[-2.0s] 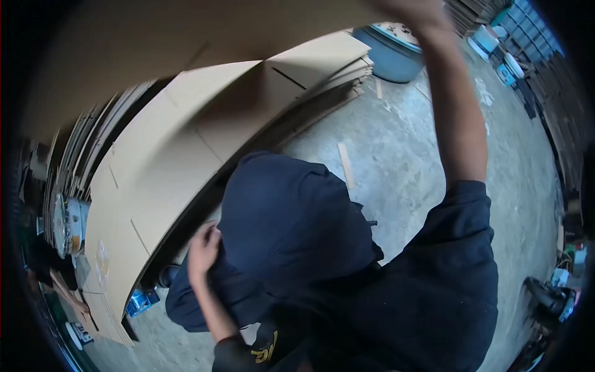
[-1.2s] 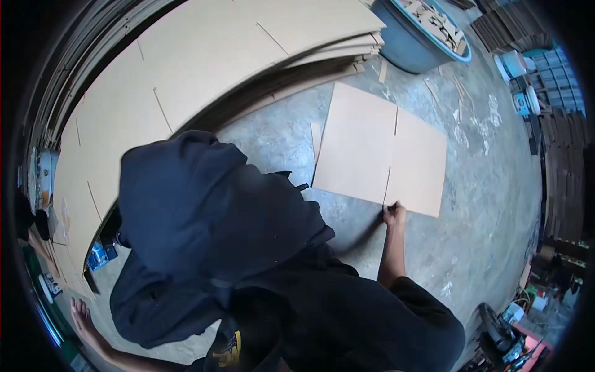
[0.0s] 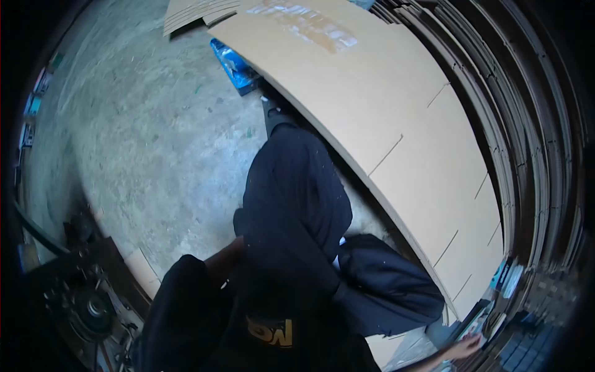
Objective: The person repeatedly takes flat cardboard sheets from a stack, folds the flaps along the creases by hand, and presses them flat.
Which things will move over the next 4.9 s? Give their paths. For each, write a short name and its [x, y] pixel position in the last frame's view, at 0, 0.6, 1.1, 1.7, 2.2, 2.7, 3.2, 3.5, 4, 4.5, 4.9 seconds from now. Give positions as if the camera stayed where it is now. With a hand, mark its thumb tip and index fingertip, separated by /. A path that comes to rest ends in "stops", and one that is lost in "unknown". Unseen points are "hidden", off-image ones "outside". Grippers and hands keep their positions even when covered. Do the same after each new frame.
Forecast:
slotted cardboard box blank: [390, 139] [396, 150] [449, 211] [428, 188] [449, 223] [473, 240] [469, 233] [461, 221] [457, 219] [458, 220] [461, 231]
left hand: [266, 201]/[259, 191] [264, 210]/[257, 196] [281, 83]/[265, 64] [336, 122]/[311, 94] [341, 128]/[313, 85] [472, 184]/[489, 138] [417, 269]/[444, 241] [450, 188]/[455, 152] [448, 181]/[457, 146] [446, 179]/[458, 146] [444, 203]/[462, 173]
right hand: [479, 336]/[480, 334] [462, 271]/[465, 273] [465, 285]/[464, 284] [453, 315]/[450, 315] [444, 303]/[452, 301] [431, 263]/[453, 265] unknown

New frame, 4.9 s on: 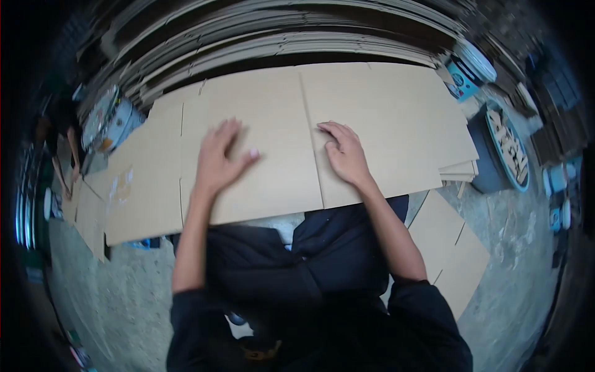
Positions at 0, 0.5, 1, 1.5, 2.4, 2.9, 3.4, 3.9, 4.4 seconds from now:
slotted cardboard box blank: [311, 138] [329, 131] [316, 134] [320, 141] [312, 145] [313, 143] [311, 135] stops
left hand: [255, 157]/[236, 124] [255, 198]/[242, 156] [258, 202]/[246, 158] [285, 218]/[263, 165] [260, 153]/[246, 108] [264, 151]/[245, 107] [300, 153]/[290, 124] [307, 146]/[296, 119] [306, 145]/[297, 120]
right hand: [329, 142]/[319, 127] [299, 158]/[309, 128] [300, 166]/[308, 141] [348, 140]/[349, 136] [395, 122]/[415, 98] [393, 118]/[416, 98] [349, 127]/[373, 107] [343, 123]/[367, 102] [310, 79]/[320, 67]

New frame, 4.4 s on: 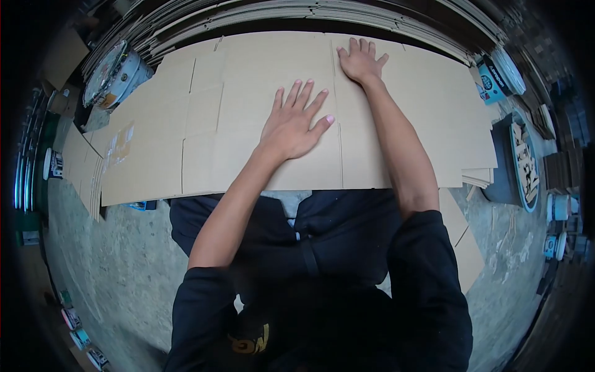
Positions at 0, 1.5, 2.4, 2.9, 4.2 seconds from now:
right hand: [340, 49]/[353, 38] [342, 81]/[349, 66] [348, 146]/[358, 129] [337, 155]/[357, 129] [339, 171]/[359, 141]

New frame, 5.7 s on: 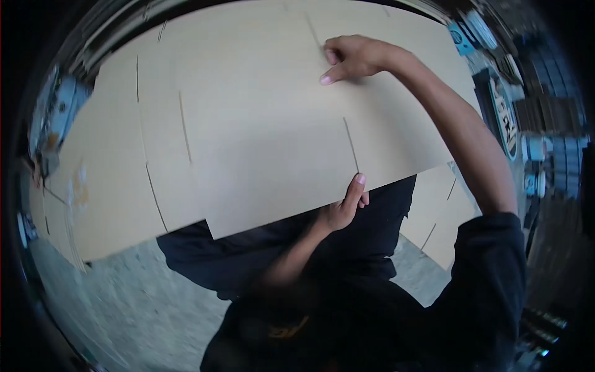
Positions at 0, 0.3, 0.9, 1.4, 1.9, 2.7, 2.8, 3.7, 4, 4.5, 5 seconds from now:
right hand: [324, 83]/[340, 62] [329, 96]/[336, 68] [333, 108]/[338, 70] [341, 120]/[348, 82] [342, 117]/[340, 81] [328, 97]/[347, 86] [328, 95]/[347, 85] [316, 79]/[339, 71] [314, 67]/[336, 68] [315, 67]/[335, 65] [319, 71]/[339, 62]

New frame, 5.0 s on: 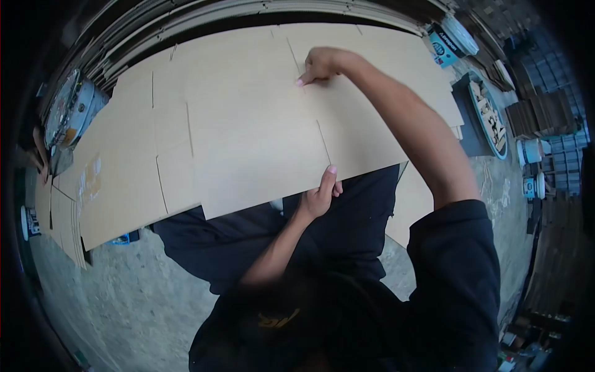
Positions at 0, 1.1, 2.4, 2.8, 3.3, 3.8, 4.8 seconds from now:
slotted cardboard box blank: [307, 107] [301, 117] [490, 210] [429, 219] [432, 217] stops
left hand: [332, 166]/[337, 184] [312, 196]/[327, 195] [303, 168]/[317, 185] stops
right hand: [299, 85]/[316, 77] [327, 195]/[320, 171] [477, 261]/[478, 251] [420, 258]/[418, 253] [421, 257]/[420, 255] [423, 261]/[422, 257] [427, 255]/[424, 258]

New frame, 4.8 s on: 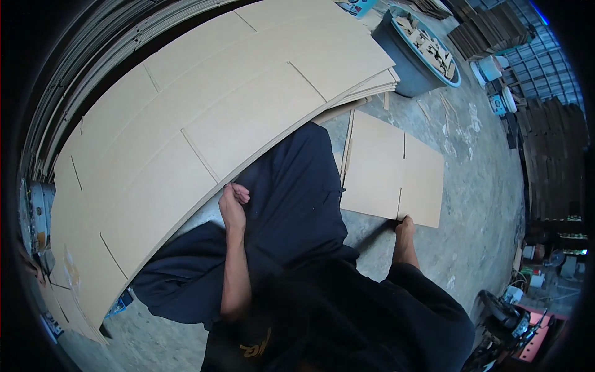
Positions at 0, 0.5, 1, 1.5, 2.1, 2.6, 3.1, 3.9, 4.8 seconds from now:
slotted cardboard box blank: [395, 170] [384, 174] stops
slotted cardboard box blank with tape marks: [200, 126] [200, 126] [141, 182] [137, 174] [152, 168] [159, 159] [180, 128] [198, 109] [200, 116]
left hand: [224, 182]/[245, 191] [234, 181]/[249, 194] [147, 279]/[153, 262] [110, 289]/[117, 301] [98, 288]/[88, 303] [98, 284]/[86, 297] [150, 229]/[110, 194] [116, 161]/[94, 150] [177, 154]/[158, 128]
right hand: [408, 211]/[405, 215] [414, 155]/[422, 157] [378, 60]/[387, 65] [427, 15]/[447, 12] [191, 183]/[191, 149] [196, 164]/[195, 119] [199, 151]/[196, 120] [206, 145]/[196, 121] [228, 192]/[194, 133]

